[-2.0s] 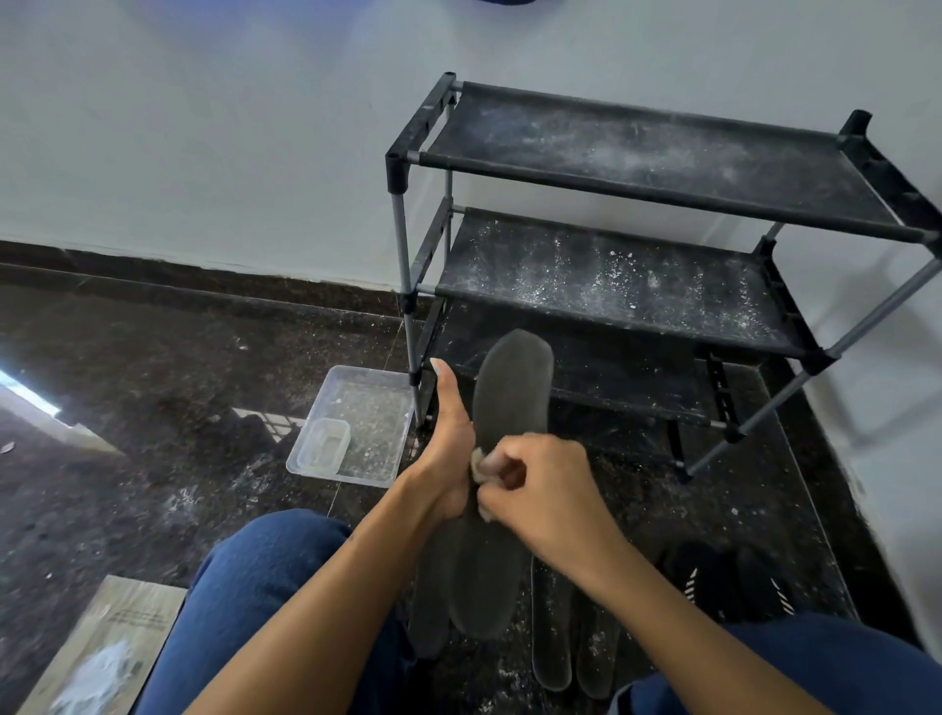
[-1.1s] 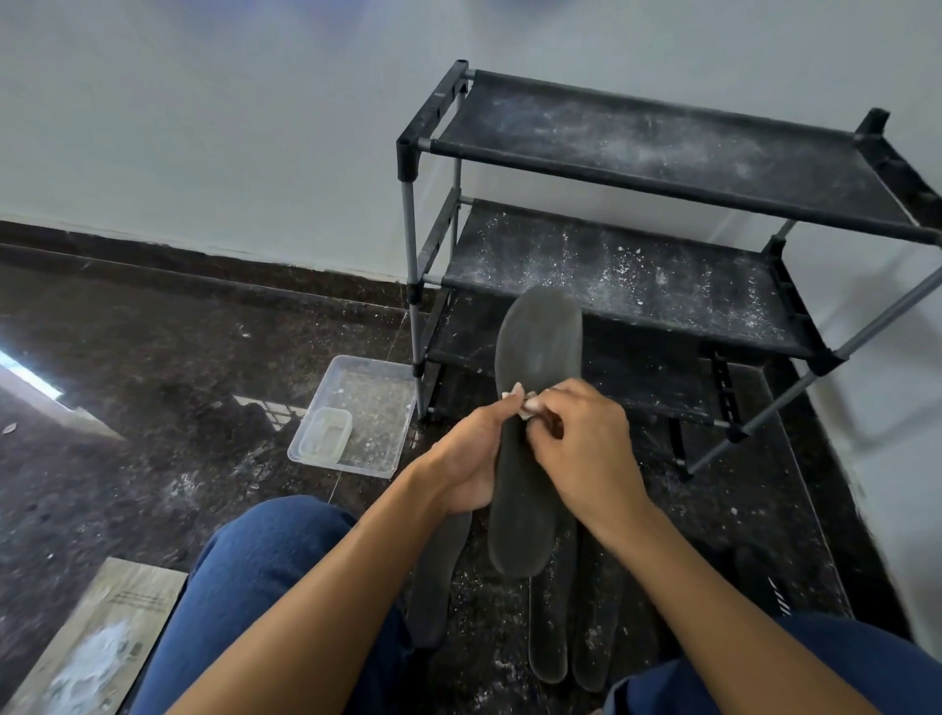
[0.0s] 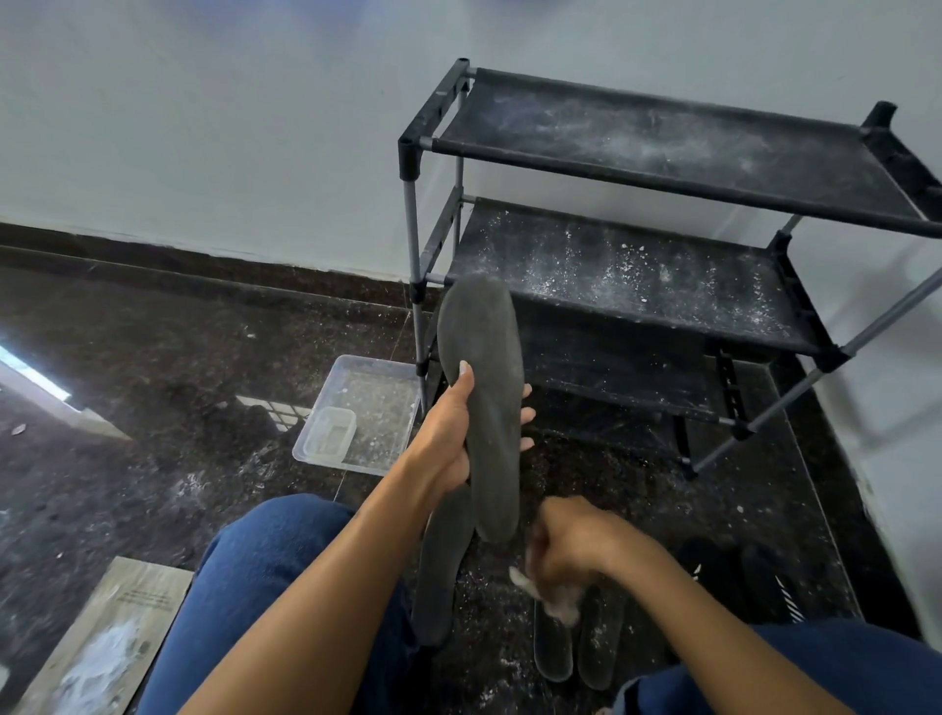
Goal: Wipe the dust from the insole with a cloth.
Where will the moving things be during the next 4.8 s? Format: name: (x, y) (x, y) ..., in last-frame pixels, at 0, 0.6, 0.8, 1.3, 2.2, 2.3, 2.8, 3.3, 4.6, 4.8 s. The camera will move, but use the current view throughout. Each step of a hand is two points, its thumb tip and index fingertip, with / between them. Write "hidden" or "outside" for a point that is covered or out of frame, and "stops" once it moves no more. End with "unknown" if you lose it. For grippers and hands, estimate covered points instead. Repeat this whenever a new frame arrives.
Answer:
small white cloth: (542, 596) (527, 562) (530, 590) (509, 610) (555, 589) (554, 590) (559, 511) (591, 439) (639, 400) (625, 404)
dark grey insole: (490, 408) (522, 519) (528, 566) (503, 578) (491, 595) stops
dusty black insole: (552, 634) (552, 634) (552, 634) (552, 634) (567, 517) (569, 518) (584, 461) (668, 478) (634, 574) (638, 574)
left hand: (465, 362)/(516, 387) (533, 498)/(522, 520) (506, 568)/(499, 570) (491, 598)/(488, 597) (542, 593)/(544, 598) (543, 593)/(544, 598) (532, 497)/(540, 493) (508, 401)/(541, 422) (561, 413)/(634, 462) (568, 417)/(639, 462)
right hand: (532, 578)/(532, 560) (538, 564)/(523, 551) (539, 594)/(529, 589) (515, 616)/(507, 604) (550, 584)/(566, 588) (553, 594)/(566, 594) (564, 519)/(568, 500) (603, 444)/(612, 432) (661, 402)/(643, 361) (635, 406)/(626, 365)

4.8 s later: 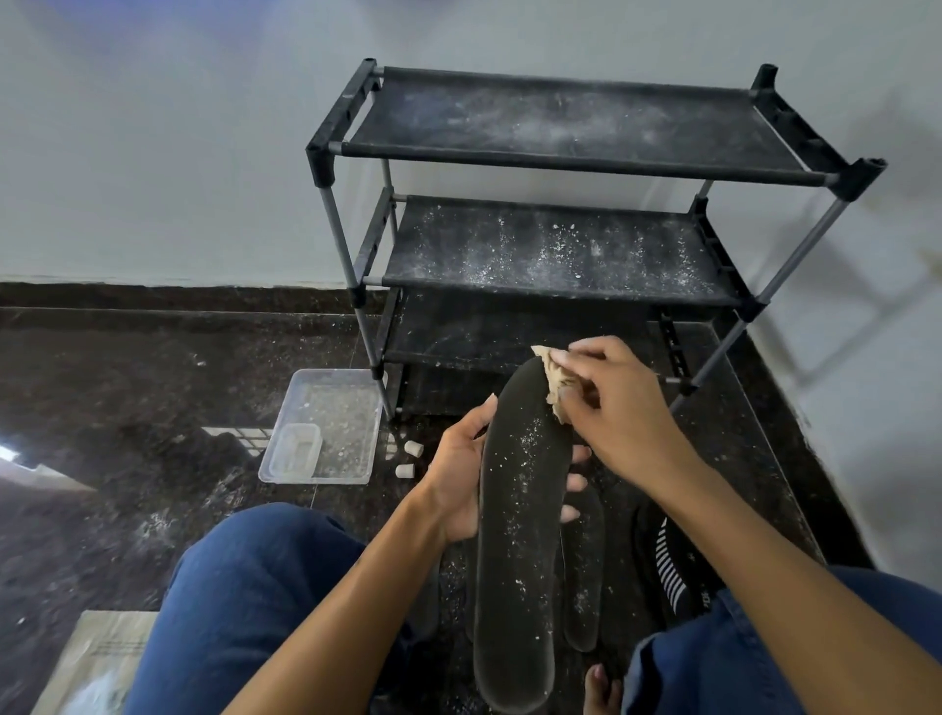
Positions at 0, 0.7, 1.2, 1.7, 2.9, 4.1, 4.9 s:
small white cloth: (555, 377) (550, 382) (513, 411) (550, 381) (545, 390) (535, 379) (494, 401)
dusty black insole: (520, 528) (520, 542) (519, 550) (515, 543) (512, 538) stops
left hand: (504, 398)/(576, 430) (459, 392)/(590, 435) (456, 393)/(571, 435) (454, 392)/(585, 435) (445, 385)/(582, 427) (445, 383)/(578, 423) (445, 380)/(554, 417)
right hand: (563, 378)/(552, 341) (564, 386)/(544, 368) (529, 419)/(509, 408) (566, 393)/(549, 384) (567, 385)/(543, 374) (554, 388)/(537, 381) (507, 427)/(491, 406)

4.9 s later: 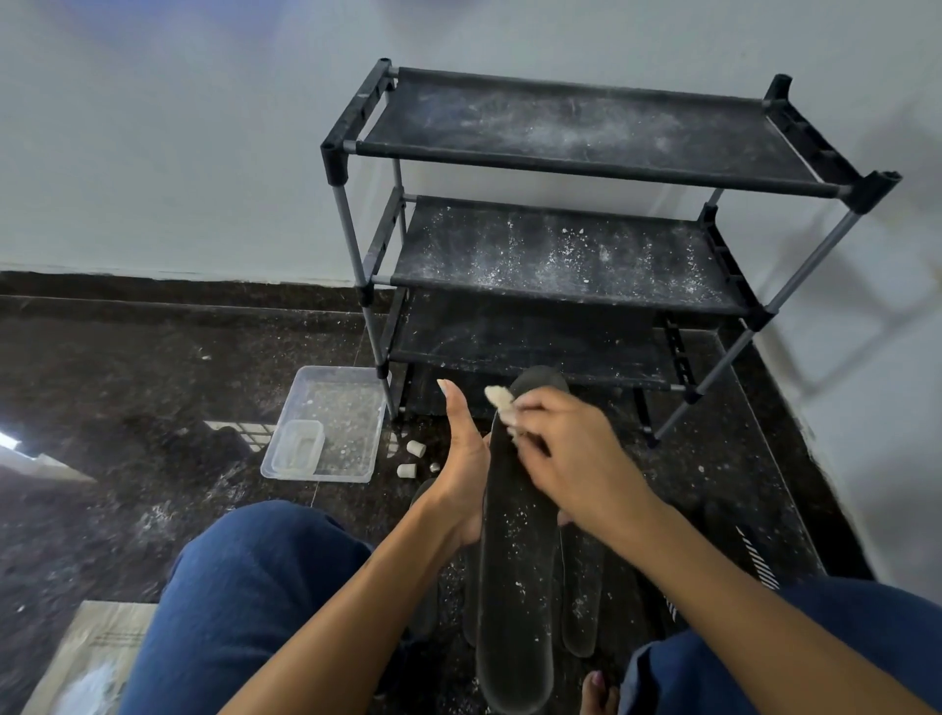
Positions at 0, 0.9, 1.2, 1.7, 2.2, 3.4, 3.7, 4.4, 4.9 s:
small white cloth: (502, 402) (480, 435) (505, 428) (509, 436) (507, 481) (529, 391) (538, 378) (497, 427) (513, 403)
dusty black insole: (518, 538) (511, 527) (516, 506) (516, 514) (512, 526) (513, 532) (518, 529) (509, 509) (534, 480)
left hand: (454, 381)/(562, 420) (433, 375)/(551, 429) (435, 368)/(554, 425) (483, 375)/(560, 422) (486, 387)/(556, 430) (502, 399)/(567, 442) (505, 396)/(571, 434) (499, 393)/(546, 441) (490, 373)/(560, 410)
right hand: (514, 430)/(499, 408) (494, 461)/(474, 445) (511, 448)/(494, 423) (523, 451)/(503, 434) (518, 479)/(502, 473) (548, 408)/(541, 403) (554, 401)/(549, 398) (516, 447)/(493, 431) (537, 420)/(532, 418)

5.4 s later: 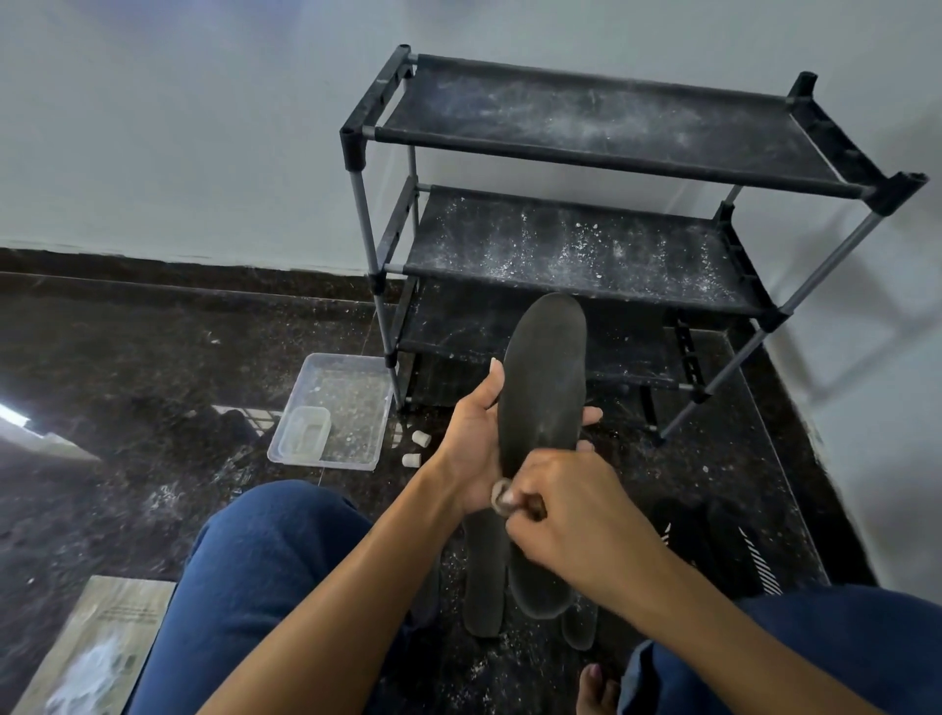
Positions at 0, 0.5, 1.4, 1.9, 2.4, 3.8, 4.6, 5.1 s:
small white cloth: (503, 497) (527, 431) (531, 519) (521, 540) (536, 579) (530, 452) (542, 570) (495, 594)
dusty black insole: (539, 442) (535, 468) (541, 453) (530, 441) (516, 433) (518, 438) (489, 413) (483, 409)
left hand: (498, 360)/(576, 398) (505, 364)/(574, 408) (505, 377)/(573, 419) (488, 368)/(567, 408) (473, 365)/(558, 400) (479, 367)/(554, 401) (437, 358)/(528, 383) (431, 357)/(526, 380)
right hand: (504, 501)/(496, 510) (546, 449)/(528, 439) (530, 518)/(532, 526) (519, 540)/(522, 546) (538, 578)/(541, 584) (549, 466)/(533, 463) (530, 563)/(530, 561) (497, 590)/(495, 584)

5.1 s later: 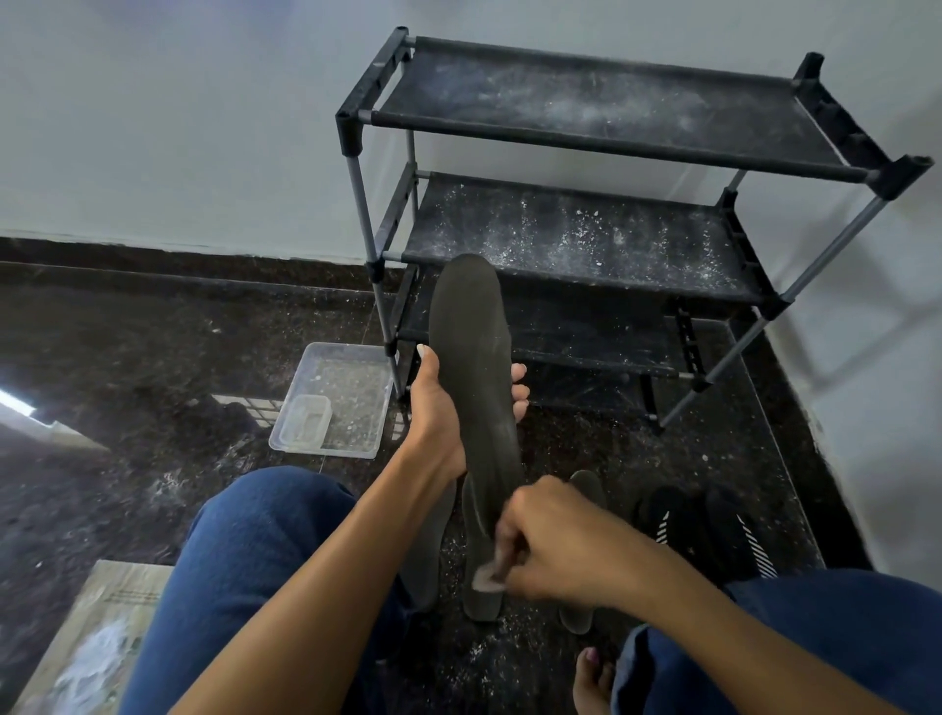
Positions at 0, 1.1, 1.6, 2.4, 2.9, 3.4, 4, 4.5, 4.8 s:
small white cloth: (490, 576) (551, 372) (514, 635) (514, 568) (465, 531) (558, 360) (542, 623) (554, 533) (544, 548)
dusty black insole: (480, 395) (535, 452) (501, 413) (495, 408) (493, 408) (525, 449) (517, 442) (546, 492) (547, 516)
left hand: (428, 344)/(523, 366) (504, 372)/(573, 400) (453, 350)/(539, 373) (447, 354)/(534, 374) (446, 350)/(531, 372) (493, 362)/(563, 392) (475, 372)/(543, 403) (534, 424)/(535, 462) (521, 536)/(527, 546)
right hand: (492, 573)/(490, 567) (558, 388)/(549, 371) (516, 629)/(515, 614) (505, 565)/(510, 565) (482, 543)/(465, 543) (571, 378)/(559, 367) (551, 613)/(542, 595) (563, 533)/(546, 523) (549, 549)/(545, 545)

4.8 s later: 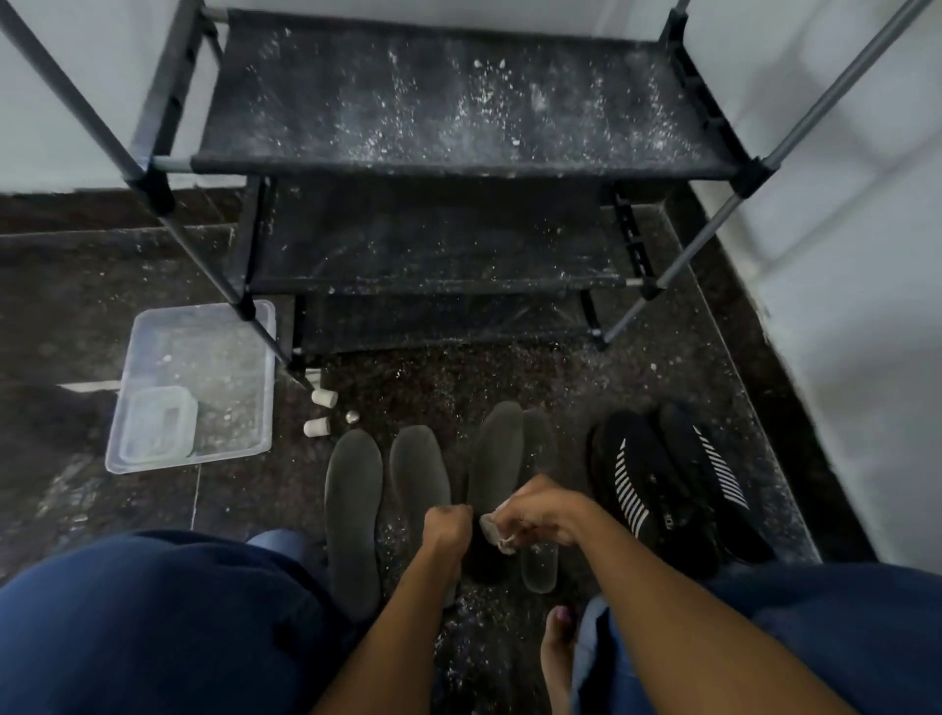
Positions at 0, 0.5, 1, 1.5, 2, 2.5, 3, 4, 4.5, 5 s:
small white cloth: (496, 532) (496, 535) (553, 514) (554, 521) (541, 459) (523, 435) (505, 675) (472, 397) (483, 389) (417, 431)
dusty black insole: (539, 479) (539, 479) (534, 489) (548, 494) (530, 430) (477, 401) (424, 607) (482, 643) (490, 654) (479, 668)
left hand: (468, 514)/(476, 525) (486, 541)/(485, 535) (506, 534)/(502, 516) (528, 523)/(530, 512) (494, 458)/(520, 452) (387, 392)/(444, 430) (175, 391)/(439, 384) (411, 414)/(564, 483) (428, 422)/(578, 503) (413, 414)/(534, 448)
right hand: (502, 535)/(496, 526) (495, 543)/(489, 534) (549, 513)/(559, 504) (542, 523)/(549, 525) (536, 454)/(537, 459) (519, 448)/(506, 433) (501, 683)/(485, 687) (485, 419)/(465, 401) (506, 416)/(480, 403) (444, 495)/(428, 463)

